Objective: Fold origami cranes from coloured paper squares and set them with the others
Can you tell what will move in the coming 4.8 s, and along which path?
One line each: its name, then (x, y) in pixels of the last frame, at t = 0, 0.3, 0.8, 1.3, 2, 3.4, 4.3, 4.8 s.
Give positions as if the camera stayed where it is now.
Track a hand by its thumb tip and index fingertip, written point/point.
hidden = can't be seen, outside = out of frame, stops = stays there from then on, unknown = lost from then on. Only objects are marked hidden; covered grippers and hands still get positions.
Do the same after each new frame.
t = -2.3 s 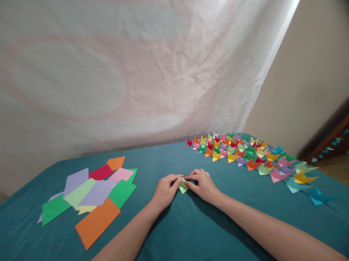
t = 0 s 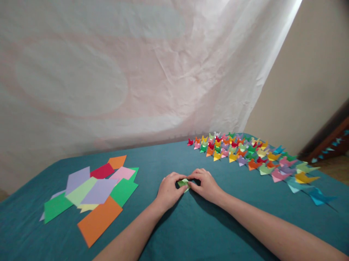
left hand: (186, 186)/(189, 179) (186, 187)/(189, 180) (186, 187)/(190, 179) (187, 185)/(191, 182) (187, 186)/(190, 183) (180, 182)/(188, 177) (181, 182)/(188, 177) (185, 184)/(189, 180)
right hand: (189, 183)/(186, 180) (190, 183)/(187, 182) (189, 182)/(187, 181) (190, 183)/(188, 182) (193, 187)/(189, 188) (190, 181)/(184, 181) stops

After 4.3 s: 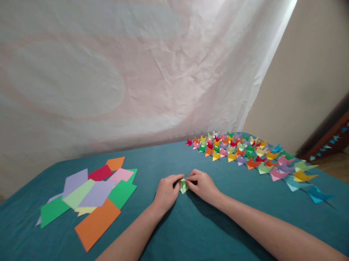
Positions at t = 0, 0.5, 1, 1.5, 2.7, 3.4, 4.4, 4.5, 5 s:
left hand: (179, 183)/(186, 178) (184, 185)/(188, 181) (183, 186)/(188, 183) (184, 188)/(188, 184) (185, 190)/(190, 186) (184, 192)/(190, 187) (178, 193)/(190, 186) stops
right hand: (188, 181)/(184, 183) (188, 182)/(185, 183) (188, 183)/(188, 184) (189, 182)/(189, 185) (194, 185)/(188, 186) (195, 185)/(189, 187) (192, 187)/(188, 189) (192, 187)/(188, 189) (189, 191)/(188, 194)

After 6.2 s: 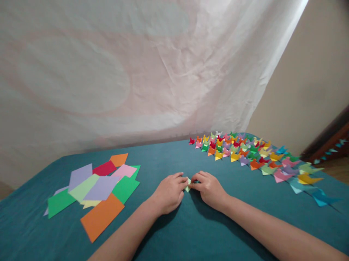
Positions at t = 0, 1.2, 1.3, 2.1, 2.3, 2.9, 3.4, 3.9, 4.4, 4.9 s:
left hand: (181, 192)/(191, 185) (179, 188)/(187, 189) (178, 188)/(187, 189) (180, 188)/(187, 189) (179, 188)/(187, 189) (174, 186)/(186, 184) (179, 183)/(183, 181) (182, 181)/(184, 183) (185, 181)/(184, 181) (187, 183)/(186, 180)
right hand: (195, 185)/(188, 188) (194, 184)/(192, 186) (194, 184)/(192, 185) (190, 188)/(190, 191) (189, 193)/(188, 197) (192, 189)/(184, 183) (190, 184)/(186, 182) (188, 181)/(184, 182) (190, 180)/(185, 183) (190, 180)/(184, 178)

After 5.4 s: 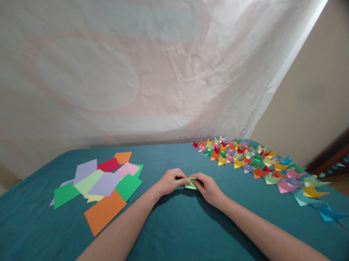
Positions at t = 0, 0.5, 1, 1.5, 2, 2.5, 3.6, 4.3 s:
right hand: (194, 181)/(188, 180) (193, 182)/(188, 180) (193, 183)/(187, 181) (195, 182)/(190, 178) (195, 185)/(190, 180) (192, 183)/(189, 183) (194, 188)/(190, 185) (195, 189)/(190, 184)

